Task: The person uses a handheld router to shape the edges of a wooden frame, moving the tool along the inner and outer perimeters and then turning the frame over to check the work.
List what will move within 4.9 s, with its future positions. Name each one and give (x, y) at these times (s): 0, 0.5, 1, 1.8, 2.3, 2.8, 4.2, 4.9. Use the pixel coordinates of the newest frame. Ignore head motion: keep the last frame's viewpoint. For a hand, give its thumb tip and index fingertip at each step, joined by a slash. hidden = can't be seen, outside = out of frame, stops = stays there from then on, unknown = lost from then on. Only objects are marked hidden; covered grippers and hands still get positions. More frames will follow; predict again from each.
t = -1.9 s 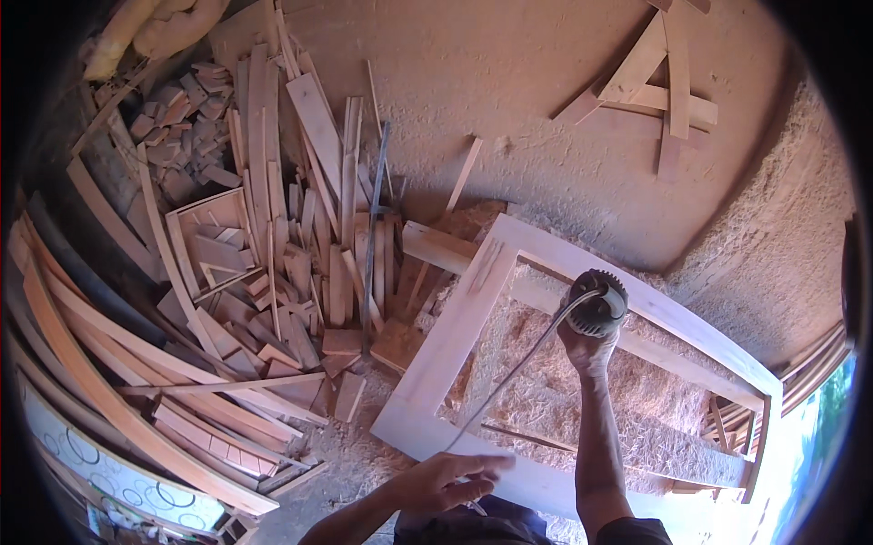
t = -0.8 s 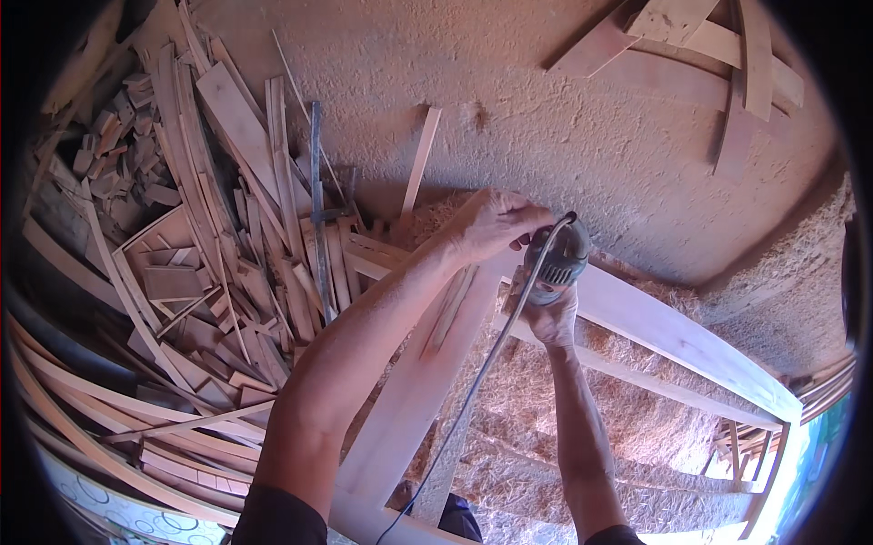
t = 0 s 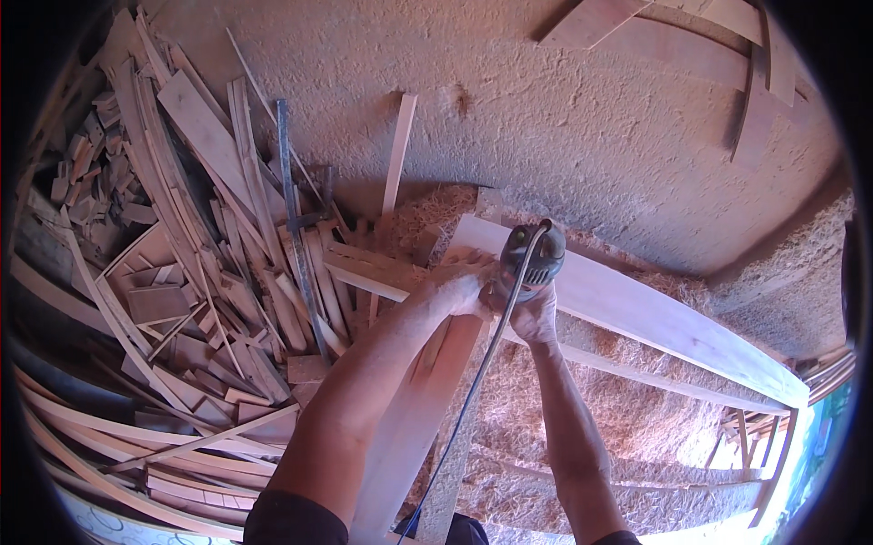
corded handheld router: (531, 263) (518, 253) (491, 308) (443, 422) (457, 394) (475, 352) (509, 270) (519, 245)
left hand: (486, 320)/(501, 264) (479, 321)/(490, 260) (464, 369)/(490, 327) (422, 444)/(438, 401) (443, 415)/(455, 362) (441, 384)/(463, 338) (483, 320)/(497, 285) (479, 305)/(493, 261)
right hand: (493, 292)/(513, 261) (481, 286)/(504, 253) (453, 340)/(473, 308) (405, 456)/(436, 411) (417, 422)/(449, 380) (435, 386)/(464, 342) (469, 304)/(497, 268) (479, 281)/(508, 245)

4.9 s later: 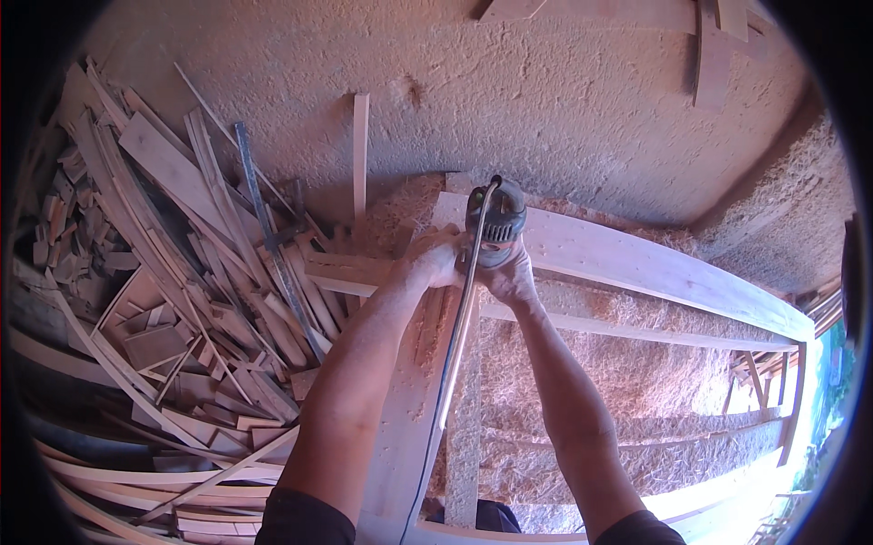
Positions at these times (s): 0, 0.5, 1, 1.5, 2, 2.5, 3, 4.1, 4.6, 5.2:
corded handheld router: (495, 223) (497, 216) (495, 213) (482, 278) (460, 385) (431, 456) (418, 502) (422, 471) (433, 449) (448, 412)
left hand: (466, 289)/(473, 243) (466, 281)/(471, 239) (472, 278)/(476, 238) (455, 336)/(473, 284) (443, 410)/(459, 373) (426, 476)/(432, 433) (401, 492)/(411, 461) (409, 487)/(415, 456) (428, 469)/(427, 434) (444, 439)/(447, 394)
right hand: (461, 265)/(485, 225) (462, 257)/(486, 215) (460, 256)/(483, 215) (447, 318)/(473, 273) (427, 417)/(448, 377) (405, 481)/(421, 442) (400, 522)/(410, 497) (406, 492)/(416, 460) (409, 476)/(421, 437) (423, 439)/(439, 397)

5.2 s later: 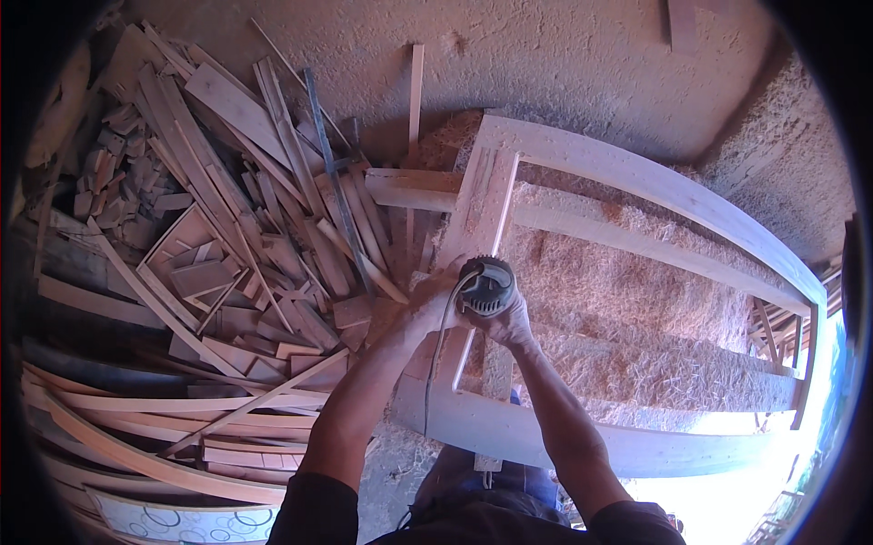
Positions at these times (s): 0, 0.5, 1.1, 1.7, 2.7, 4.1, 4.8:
corded handheld router: (486, 287) (503, 235) (476, 322) (514, 235) (473, 359) (439, 380) (521, 402)
left hand: (482, 315)/(485, 278) (493, 262)/(493, 237) (455, 338)/(463, 302) (479, 267)/(481, 248) (452, 465)/(451, 459) (474, 398)/(430, 378) (536, 414)/(511, 399)
right hand: (464, 310)/(479, 267) (474, 262)/(492, 224) (450, 352)/(463, 308) (482, 274)/(492, 240) (451, 391)/(453, 352) (452, 414)/(417, 385) (545, 435)/(507, 403)

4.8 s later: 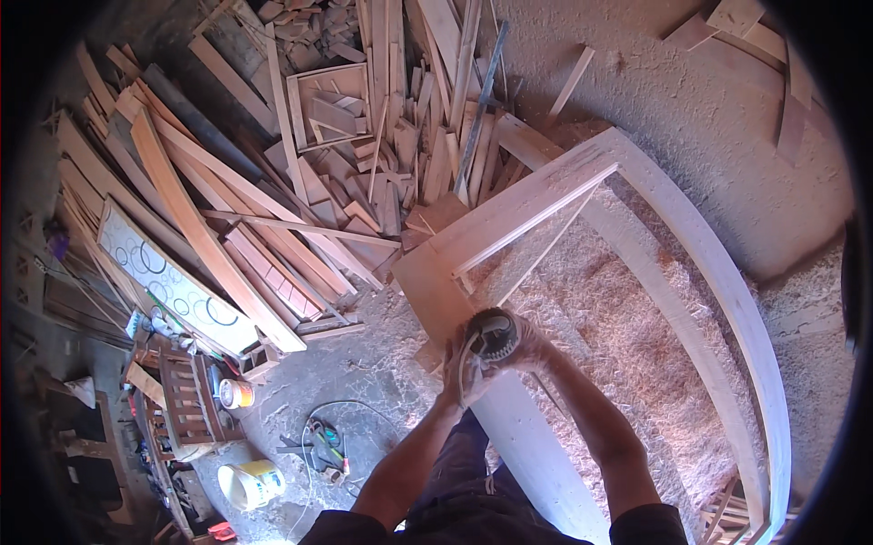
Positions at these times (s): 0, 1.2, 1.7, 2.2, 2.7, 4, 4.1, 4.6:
corded handheld router: (491, 338) (470, 316) (450, 283) (435, 267) (432, 267) (497, 340) (501, 346) (517, 378)
left hand: (495, 368)/(487, 337) (485, 350)/(473, 320) (464, 322)/(458, 290) (450, 307)/(445, 275) (432, 281)/(439, 261) (504, 371)/(491, 332) (507, 378)/(492, 339) (521, 402)/(513, 382)
right hand: (486, 370)/(481, 318) (466, 349)/(463, 299) (443, 313)/(448, 269) (430, 295)/(440, 250) (422, 288)/(449, 251) (487, 370)/(486, 323) (492, 382)/(489, 333) (513, 413)/(514, 372)

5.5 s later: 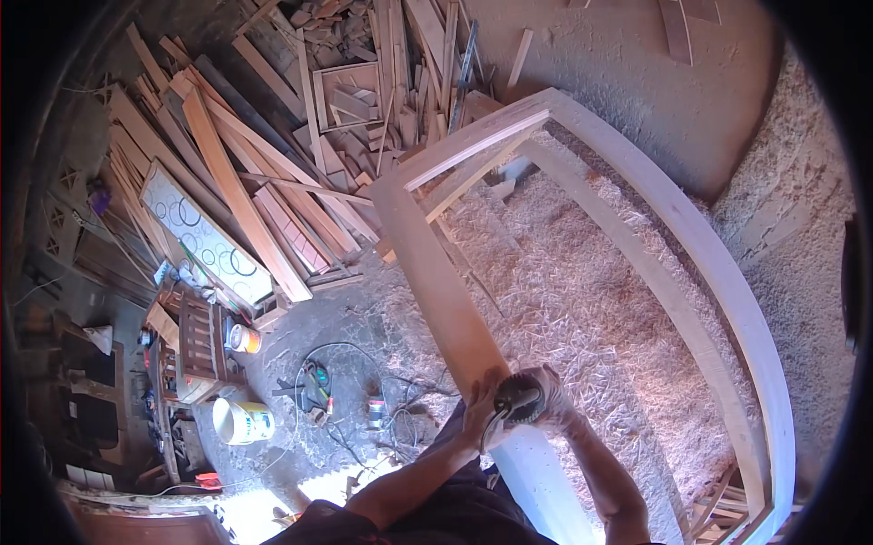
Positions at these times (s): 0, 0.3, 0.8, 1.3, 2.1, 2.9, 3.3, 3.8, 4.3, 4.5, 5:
corded handheld router: (522, 398) (530, 421) (512, 387) (492, 351) (466, 290) (427, 232) (447, 276) (514, 392) (459, 273) (478, 312) (504, 376)
left hand: (514, 407)/(513, 385) (523, 431)/(512, 396) (509, 404)/(506, 374) (492, 376)/(488, 344) (471, 323)/(467, 295) (443, 273)/(442, 254) (464, 314)/(463, 291) (510, 404)/(496, 366) (471, 315)/(465, 283) (490, 351)/(484, 319) (520, 413)/(512, 381)
right hand: (509, 423)/(513, 378) (519, 442)/(520, 401) (499, 411)/(503, 365) (483, 375)/(484, 331) (454, 308)/(458, 275) (425, 261)/(432, 225) (449, 307)/(454, 265) (498, 409)/(502, 365) (453, 307)/(460, 270) (473, 345)/(477, 301) (504, 416)/(514, 370)

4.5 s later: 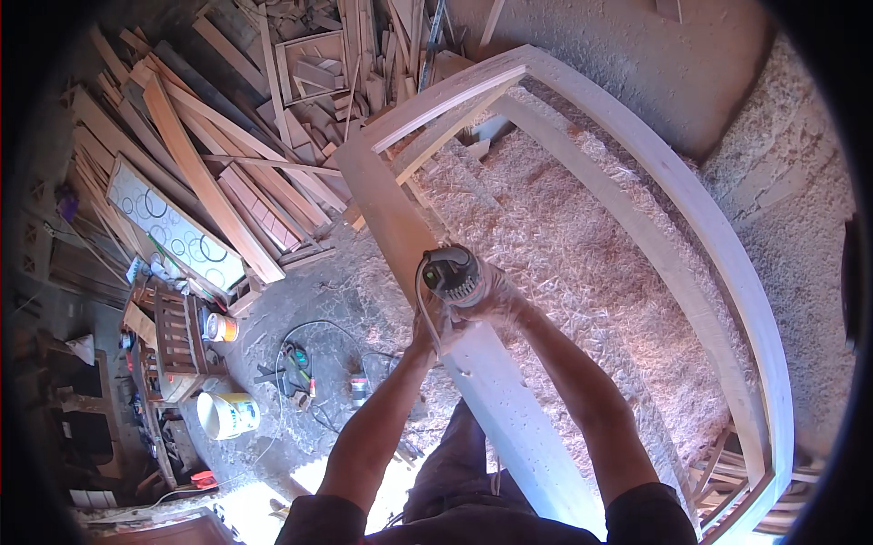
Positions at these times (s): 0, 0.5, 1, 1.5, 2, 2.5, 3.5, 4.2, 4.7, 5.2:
corded handheld router: (454, 277) (488, 345) (518, 388) (564, 463) (592, 517) (580, 500) (551, 449) (528, 405) (502, 365) (461, 302)
left hand: (470, 319)/(461, 284) (508, 384)/(496, 349) (527, 421)/(523, 392) (561, 480)/(561, 457) (580, 514)/(575, 491) (570, 497)/(566, 476) (553, 460)/(548, 440) (538, 433)/(536, 408) (521, 404)/(517, 372) (488, 356)/(478, 318)
right hand: (451, 314)/(453, 264) (492, 389)/(498, 338) (522, 431)/(527, 383) (564, 496)/(573, 457) (588, 536)/(595, 511) (580, 530)/(579, 512) (555, 484)/(557, 446) (527, 437)/(532, 392) (508, 405)/(511, 357) (477, 359)/(474, 305)

